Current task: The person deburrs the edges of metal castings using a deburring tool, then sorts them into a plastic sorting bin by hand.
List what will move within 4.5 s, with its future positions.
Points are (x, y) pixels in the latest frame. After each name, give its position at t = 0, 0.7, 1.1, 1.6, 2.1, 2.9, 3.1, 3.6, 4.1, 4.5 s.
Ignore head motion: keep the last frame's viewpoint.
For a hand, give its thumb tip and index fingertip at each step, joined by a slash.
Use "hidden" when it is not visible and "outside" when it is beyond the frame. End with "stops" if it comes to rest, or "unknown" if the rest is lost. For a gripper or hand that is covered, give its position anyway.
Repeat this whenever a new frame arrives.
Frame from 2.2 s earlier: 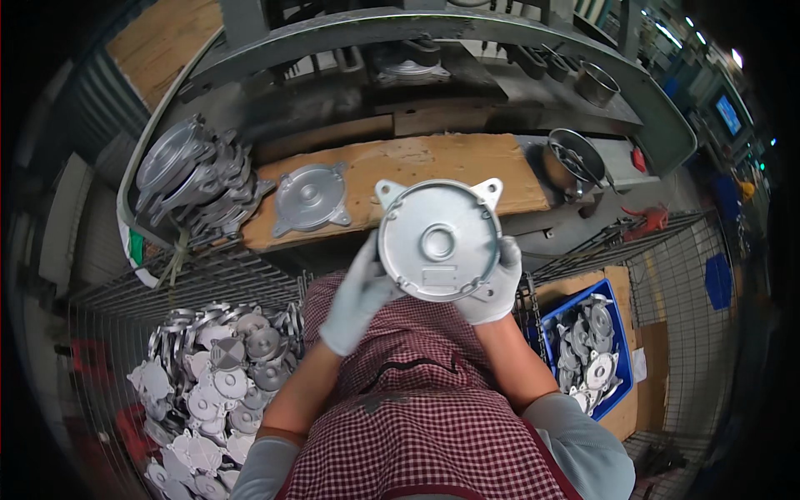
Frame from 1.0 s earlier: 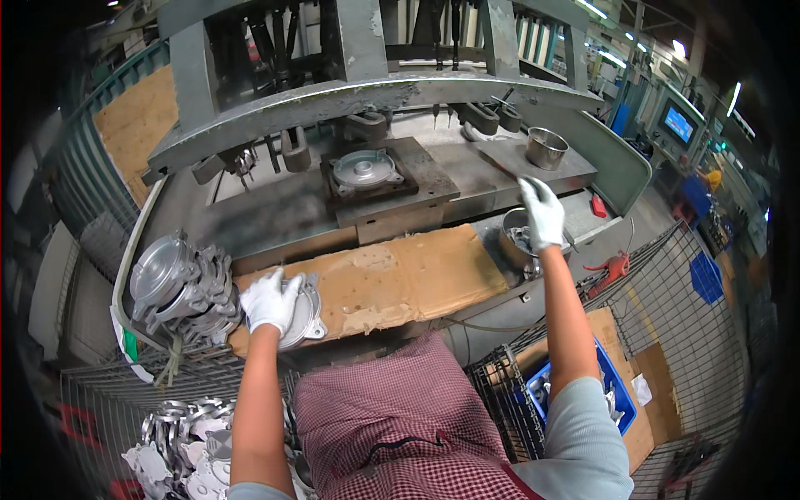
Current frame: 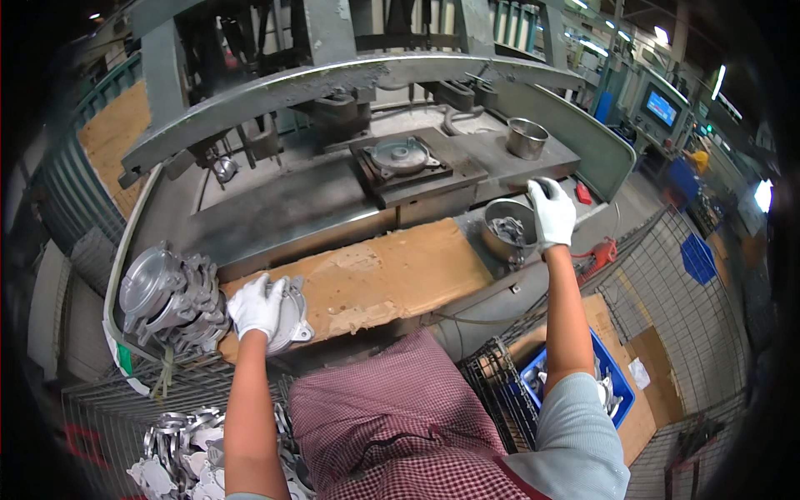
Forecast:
thin dark-handled brush tool: (521, 191) (525, 237) stops
red air blow gun: (602, 254) (602, 254) (602, 254) (602, 254) (602, 254) (602, 254) (602, 254) (610, 249) (617, 245) (455, 199)
left hand: (282, 284)/(264, 279) (272, 281)/(258, 274) (267, 281)/(254, 273) (264, 280)/(252, 272) (268, 281)/(254, 273) (276, 283)/(260, 274) (280, 283)/(264, 278) (283, 281)/(266, 277) stops
right hand: (529, 183)/(534, 180) (543, 236)/(546, 247) (542, 237)/(546, 250) (545, 236)/(548, 247) (546, 237)/(549, 244) (552, 236)/(554, 244) (554, 234)/(557, 241) (590, 232)/(592, 232) (602, 243)/(608, 242) (443, 213)/(456, 214)

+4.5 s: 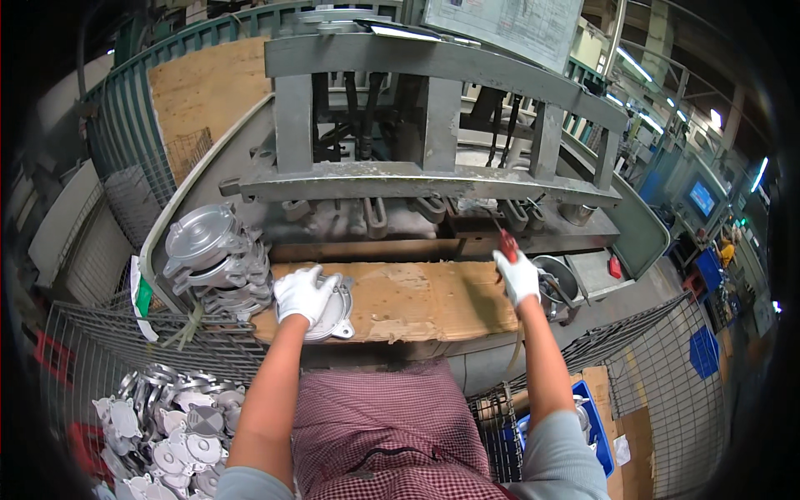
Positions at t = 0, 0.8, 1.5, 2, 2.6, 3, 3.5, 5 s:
round silver metal casting with four lugs: (319, 305) (319, 305) (319, 305) (319, 305) (312, 308) (339, 233) (337, 195) (336, 200)
round silver metal casting with four lugs: (476, 205) (476, 205) (476, 205) (476, 205) (400, 215) (405, 309) stops
red air blow gun: (509, 246) (491, 215) (530, 210) (622, 317) (619, 323) (619, 323) (619, 323) (427, 310)
left hand: (336, 279)/(318, 271) (337, 281)/(318, 272) (334, 283)/(316, 275) (329, 278)/(313, 264) (320, 342)/(315, 333) (349, 269)/(343, 261) (343, 224)/(338, 220) (395, 346)/(371, 296)
right hand: (493, 256)/(502, 259) (481, 223)/(493, 229) (523, 222)/(533, 229) (608, 313)/(633, 313) (398, 248)/(401, 230) (402, 348)/(409, 334) (487, 363)/(503, 342) (420, 325)/(442, 315)

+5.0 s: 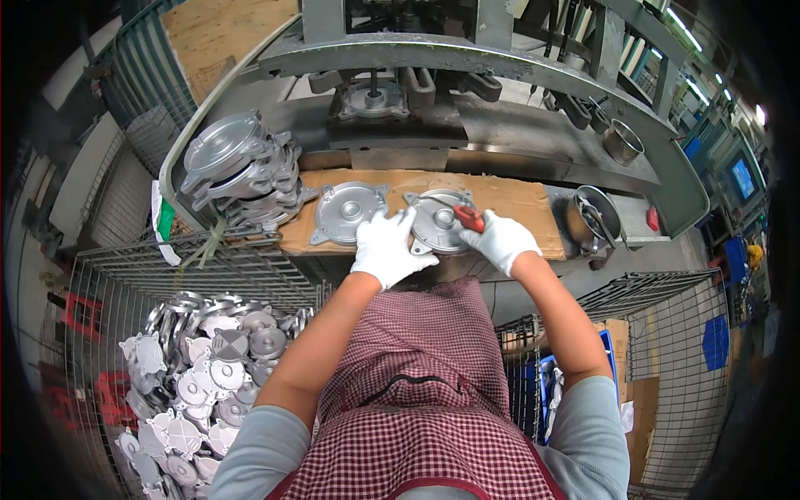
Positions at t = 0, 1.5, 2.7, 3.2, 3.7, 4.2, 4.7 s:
round silver metal casting with four lugs: (440, 220) (452, 290) hidden hidden hidden hidden hidden
red air blow gun: (470, 220) (659, 278) stops
left hand: (431, 261)/(408, 205) (433, 337)/(418, 303) (413, 320)/(414, 294) (366, 214)/(358, 200) (368, 195)/(356, 191) (360, 194)/(350, 190) (359, 195)/(350, 189)
right hand: (460, 239)/(483, 231) (649, 272)/(658, 278) (596, 326)/(599, 327) (622, 249)/(622, 252) (626, 251)/(626, 255) (612, 238)/(628, 239) (613, 228)/(617, 228)

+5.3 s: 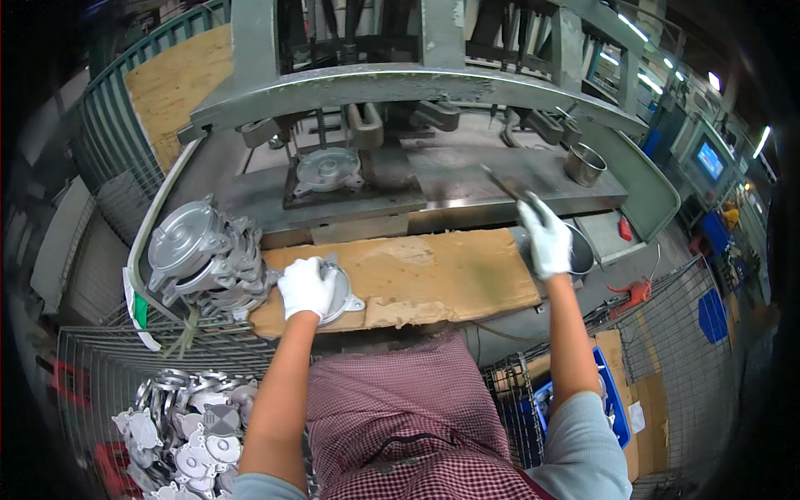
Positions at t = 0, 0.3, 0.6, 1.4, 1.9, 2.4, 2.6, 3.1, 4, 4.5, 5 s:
thin dark-handled brush tool: (505, 186) (434, 120) (486, 128) (575, 251) hidden hidden hidden hidden hidden hidden (571, 257)
left hand: (331, 271)/(319, 267) (331, 274)/(319, 270) (330, 273)/(318, 269) (333, 271)/(323, 268) (336, 260)/(330, 262) (346, 258)/(339, 249) (349, 254)/(340, 246) (350, 252)/(341, 243) (339, 258)/(335, 254) (336, 262)/(331, 263) (328, 265)/(319, 264)
right hand: (520, 207)/(528, 194) (429, 118)/(437, 121) (494, 134)/(500, 138) (595, 263)/(598, 258) (611, 253)/(614, 249) (574, 240)/(575, 234) (570, 237)/(571, 230) (563, 233)/(566, 225) (566, 236)/(571, 226) (608, 259)/(611, 252) (601, 264)/(601, 268)

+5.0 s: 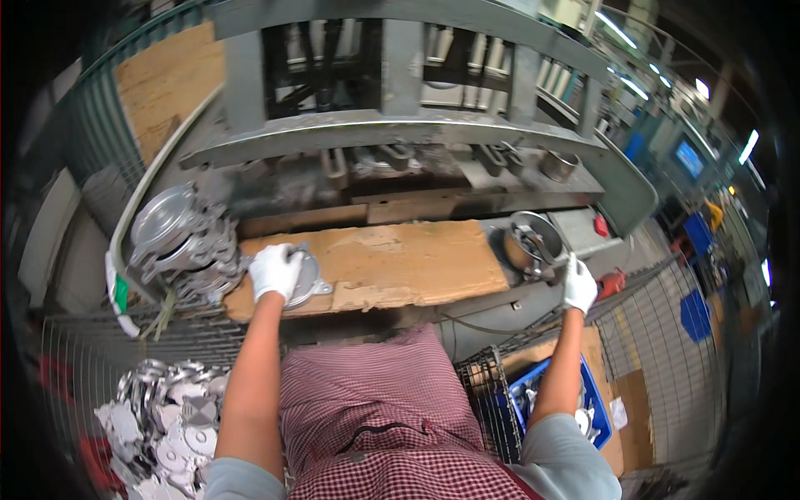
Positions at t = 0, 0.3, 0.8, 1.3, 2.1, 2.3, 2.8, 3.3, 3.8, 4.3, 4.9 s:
thin dark-handled brush tool: (541, 250) (539, 250) (524, 205) (516, 174) (545, 251) stops
left hand: (300, 254)/(292, 253) (295, 254)/(288, 251) (296, 256)/(289, 253) (294, 257)/(287, 254) (290, 254)/(280, 249) (284, 246)/(271, 236) (299, 254)/(290, 256) stops
right hand: (571, 256)/(572, 262) (552, 255)/(565, 252) (544, 222)/(547, 220) (515, 171)/(518, 172) (571, 250)/(573, 254) (572, 256)/(572, 261) (573, 264)/(576, 254) (574, 264)/(576, 256) (575, 256)/(576, 261) (575, 271)/(577, 251) (574, 265)/(577, 255)

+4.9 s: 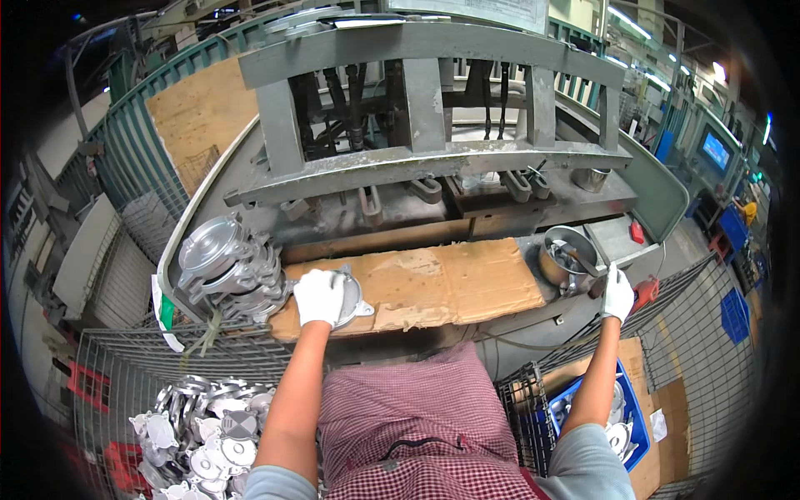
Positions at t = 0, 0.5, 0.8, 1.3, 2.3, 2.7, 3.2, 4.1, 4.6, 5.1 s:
round silver metal casting with four lugs: (480, 181) (480, 181) (480, 181) (480, 181) (480, 181) (480, 181) (480, 181) (480, 181) (480, 181) (420, 183)
red air blow gun: (646, 291) (646, 291) (646, 291) (646, 291) (619, 291) (516, 202) (514, 198) (544, 185) (596, 233) (644, 289)
left hand: (342, 279)/(334, 282) (342, 277)/(335, 279) (343, 279)/(335, 282) (343, 279)/(334, 281) (346, 282)/(338, 285) (346, 281)/(339, 285) (347, 282)/(339, 284) (344, 285)/(337, 285) (340, 281)/(336, 279) (344, 338)/(332, 332)
right hand: (611, 276)/(614, 264) (611, 270)/(614, 267) (612, 275)/(615, 264) (612, 273)/(614, 264) (598, 287)/(601, 279) (505, 214)/(517, 215) (505, 207)/(520, 213) (537, 197)/(550, 204) (625, 264)/(650, 257) (424, 216)/(434, 204)

